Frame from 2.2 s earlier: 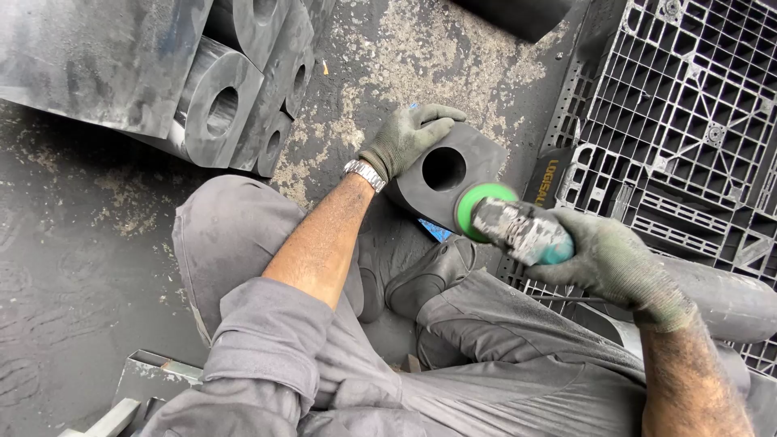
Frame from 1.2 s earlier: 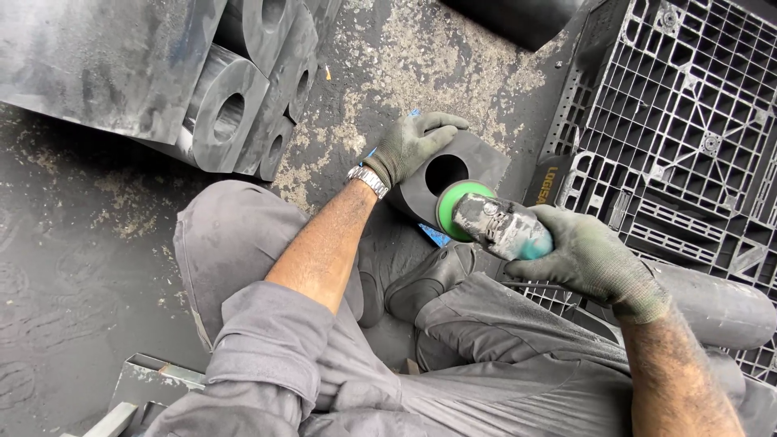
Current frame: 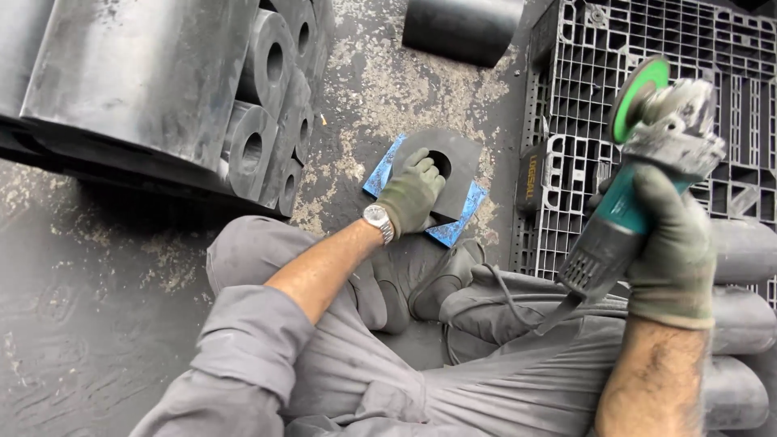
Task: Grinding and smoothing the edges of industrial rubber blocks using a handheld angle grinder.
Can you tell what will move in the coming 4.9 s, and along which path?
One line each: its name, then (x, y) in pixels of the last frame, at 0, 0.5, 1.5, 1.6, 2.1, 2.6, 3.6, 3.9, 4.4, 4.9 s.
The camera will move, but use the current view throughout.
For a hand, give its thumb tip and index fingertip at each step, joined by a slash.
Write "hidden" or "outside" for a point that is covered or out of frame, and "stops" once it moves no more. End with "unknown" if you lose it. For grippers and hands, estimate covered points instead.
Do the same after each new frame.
teal angle grinder with green disc: (637, 188) (561, 244) (445, 222) (425, 216) (359, 206) (388, 212) (444, 227) (506, 231) (674, 285) (636, 277)
black D-shaped rubber block with hole: (435, 180) (427, 213) (413, 199) (413, 199) (413, 199) (413, 199) (413, 199) (413, 199) (414, 214) (385, 213)
left hand: (436, 221)/(430, 186) (431, 183)/(393, 180) (398, 207)/(397, 211) (400, 223)/(404, 230) (341, 218)/(348, 223) (375, 223)/(378, 229) (438, 240)/(428, 226) (482, 246)/(479, 236) (476, 253)/(478, 238) (422, 264)/(423, 258)
right hand: (647, 174)/(630, 170) (561, 232)/(553, 228) (435, 216)/(440, 219) (411, 212)/(422, 215) (340, 202)/(358, 204) (373, 205)/(384, 210) (435, 217)/(440, 223) (511, 221)/(499, 230) (697, 283)/(656, 275) (655, 271)/(621, 260)

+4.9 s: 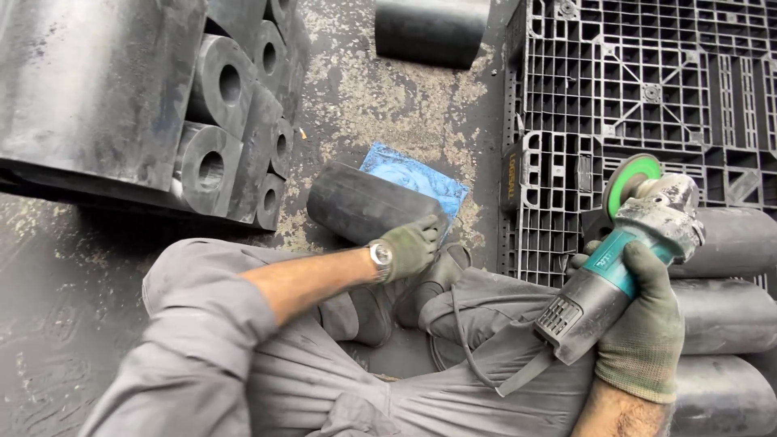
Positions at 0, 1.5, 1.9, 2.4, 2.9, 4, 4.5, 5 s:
teal angle grinder with green disc: (622, 257) (582, 261) (578, 263) (574, 272) (507, 269) (489, 256) (475, 261) (463, 261)
black D-shaped rubber block with hole: (376, 211) (318, 170) (435, 202) (427, 178) (427, 169) stops
left hand: (417, 260)/(418, 254) (351, 176)/(316, 170) (410, 228)/(421, 216) (425, 226)/(421, 192) (468, 292)/(468, 285) (481, 290)/(490, 315) (469, 295)/(486, 309) (460, 295)/(480, 304)
right hand: (638, 249)/(608, 241) (583, 252)/(571, 244) (576, 255)/(566, 249) (568, 262)/(559, 258) (511, 258)/(493, 251) (472, 251)/(477, 251) (456, 256)/(466, 254) (448, 259)/(458, 255)

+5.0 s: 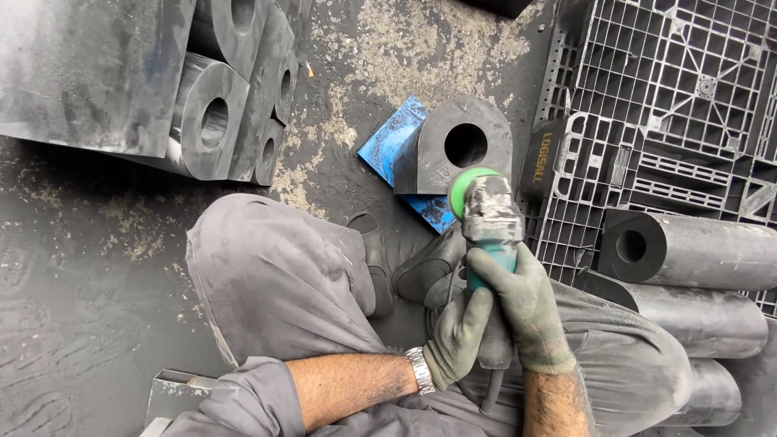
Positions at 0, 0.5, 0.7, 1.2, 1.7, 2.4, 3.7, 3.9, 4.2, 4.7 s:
teal angle grinder with green disc: (490, 257) (481, 253) (499, 254) (487, 255) (473, 253) (481, 249) (474, 239) (457, 215) (465, 227) (460, 216)
left hand: (485, 294)/(497, 302) (477, 290)/(493, 292) (488, 287)/(503, 302) (479, 291)/(498, 299) (470, 293)/(489, 292) (475, 287)/(495, 295) (464, 275)/(487, 287) (451, 256)/(478, 272) (458, 263)/(481, 272) (451, 250)/(476, 253)
right hand: (481, 256)/(486, 251) (477, 256)/(476, 243) (489, 254)/(484, 247) (474, 257)/(473, 248) (459, 256)/(463, 245) (464, 253)/(467, 244) (461, 239)/(461, 236) (449, 223)/(451, 218) (457, 228)/(455, 224) (450, 215)/(450, 210)

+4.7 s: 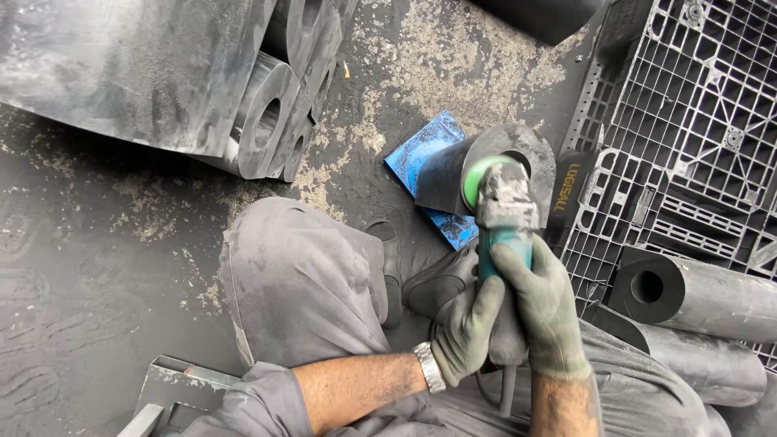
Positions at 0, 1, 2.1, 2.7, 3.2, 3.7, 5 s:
teal angle grinder with green disc: (506, 246) (548, 286) (504, 278) (512, 273) (535, 275) (614, 302) (543, 325)
black D-shaped rubber block with hole: (488, 169) (488, 169) (488, 169) (488, 169) (488, 169) (485, 172) (484, 186)
left hand: (494, 280)/(512, 284) (535, 322)/(537, 334) (500, 318)/(510, 317) (504, 312)/(516, 313) (532, 316)/(537, 316) (506, 179)/(468, 137) (494, 179)/(539, 143)
right hand: (502, 247)/(495, 239) (549, 288)/(539, 280) (503, 285)/(501, 271) (507, 281)/(506, 266) (541, 280)/(534, 267) (632, 303)/(600, 286) (529, 326)/(521, 311)

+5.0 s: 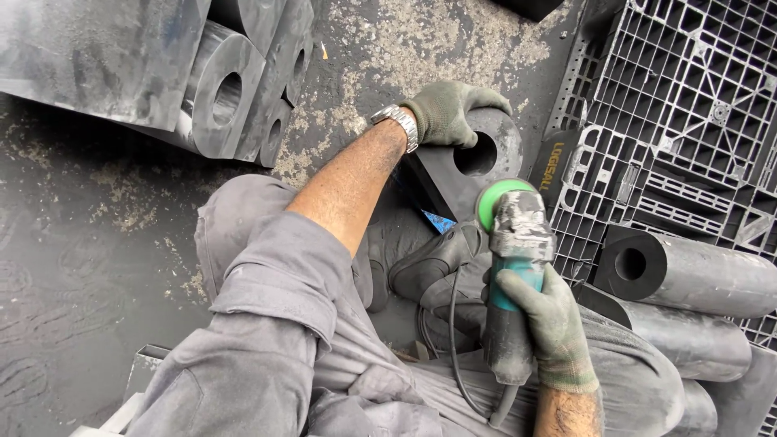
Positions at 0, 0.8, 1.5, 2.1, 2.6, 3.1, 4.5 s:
teal angle grinder with green disc: (517, 274) (509, 273) (501, 263) (484, 246) (559, 267) (527, 276) (530, 272)
left hand: (468, 146)/(508, 109) (467, 149)/(505, 109) (497, 108)/(494, 104) (495, 97)/(492, 109) (467, 129)/(453, 105) (467, 154)/(497, 123) (509, 107)/(499, 116)
right hand: (502, 274)/(497, 265) (495, 275)/(493, 266) (488, 262)/(488, 250) (474, 246)/(477, 236) (559, 260)/(540, 256) (514, 275)/(511, 267) (515, 267)/(513, 256)

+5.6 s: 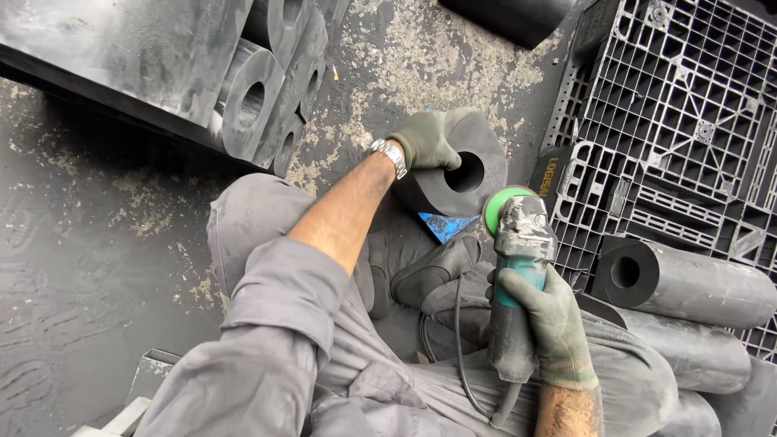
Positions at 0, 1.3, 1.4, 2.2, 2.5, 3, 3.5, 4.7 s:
teal angle grinder with green disc: (520, 274) (510, 281) (482, 275) (501, 283) (467, 265) (485, 260) (543, 274) (524, 274)
left hand: (451, 167)/(472, 106) (456, 168)/(489, 115) (456, 167)/(490, 113) (464, 169)/(492, 114) (501, 132)/(495, 119) (505, 107)/(496, 113) (451, 73)/(449, 105) (451, 163)/(432, 119)
right hand: (509, 275)/(506, 269) (492, 284)/(494, 274) (467, 279)/(473, 265) (484, 288)/(487, 276) (453, 269)/(461, 257) (470, 261)/(474, 250) (541, 268)/(530, 263) (515, 272)/(511, 263)

